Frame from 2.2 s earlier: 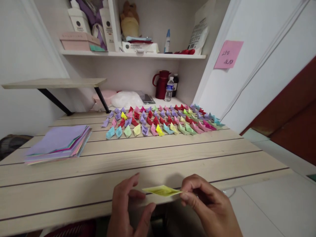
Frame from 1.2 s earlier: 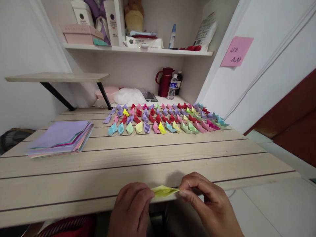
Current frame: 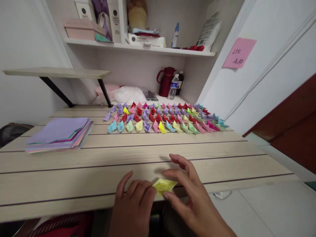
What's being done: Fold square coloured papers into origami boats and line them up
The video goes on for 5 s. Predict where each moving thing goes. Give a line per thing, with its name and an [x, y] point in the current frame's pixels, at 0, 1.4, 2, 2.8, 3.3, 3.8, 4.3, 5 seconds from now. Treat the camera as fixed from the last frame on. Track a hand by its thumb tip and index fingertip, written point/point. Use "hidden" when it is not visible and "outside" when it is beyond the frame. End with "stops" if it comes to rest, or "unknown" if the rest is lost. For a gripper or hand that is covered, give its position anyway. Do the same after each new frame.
pale yellow origami boat: [163, 186] [161, 184] [161, 185] [157, 183] [181, 169] [140, 171] [127, 156] [118, 163]
left hand: [145, 194]/[156, 194] [144, 190]/[152, 191] [146, 191]/[153, 192] [143, 190]/[152, 177] unknown
right hand: [168, 190]/[163, 177] [175, 184]/[170, 172] [173, 182]/[169, 175] [172, 180]/[171, 186] [197, 170]/[194, 175] [153, 159]/[152, 166] [141, 149]/[137, 155] [141, 145]/[134, 144]

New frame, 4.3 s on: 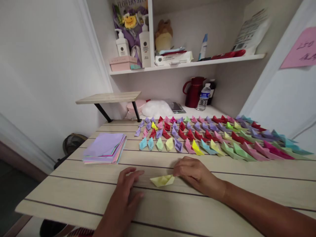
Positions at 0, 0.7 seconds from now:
pale yellow origami boat: [163, 180] [152, 184]
left hand: [136, 191]/[142, 174] [140, 191]/[144, 196]
right hand: [179, 175]/[173, 180] [177, 169]/[169, 166]

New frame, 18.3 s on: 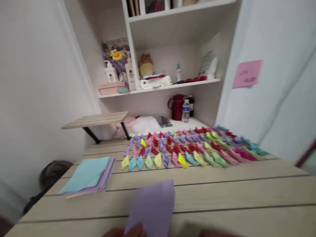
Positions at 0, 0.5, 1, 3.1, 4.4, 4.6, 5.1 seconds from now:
lavender square paper sheet: hidden hidden [195, 235] [194, 236] [200, 235] [197, 225] [194, 228]

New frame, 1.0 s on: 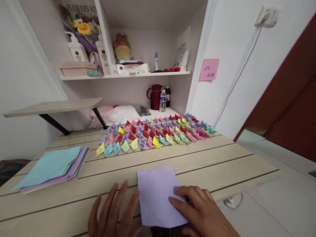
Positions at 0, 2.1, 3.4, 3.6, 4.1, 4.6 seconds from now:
lavender square paper sheet: [160, 196] [159, 196] [163, 193] [162, 188] [159, 191] [159, 191]
left hand: [129, 211]/[141, 195] [155, 227]/[163, 205] [174, 229]/[164, 202] [175, 223]/[166, 197] [171, 224]/[164, 201] [162, 220]/[160, 203]
right hand: [189, 220]/[169, 201] [182, 211]/[165, 198] [184, 199]/[178, 202] [179, 191]/[175, 192] [169, 184]/[173, 185] [169, 182]/[174, 184]

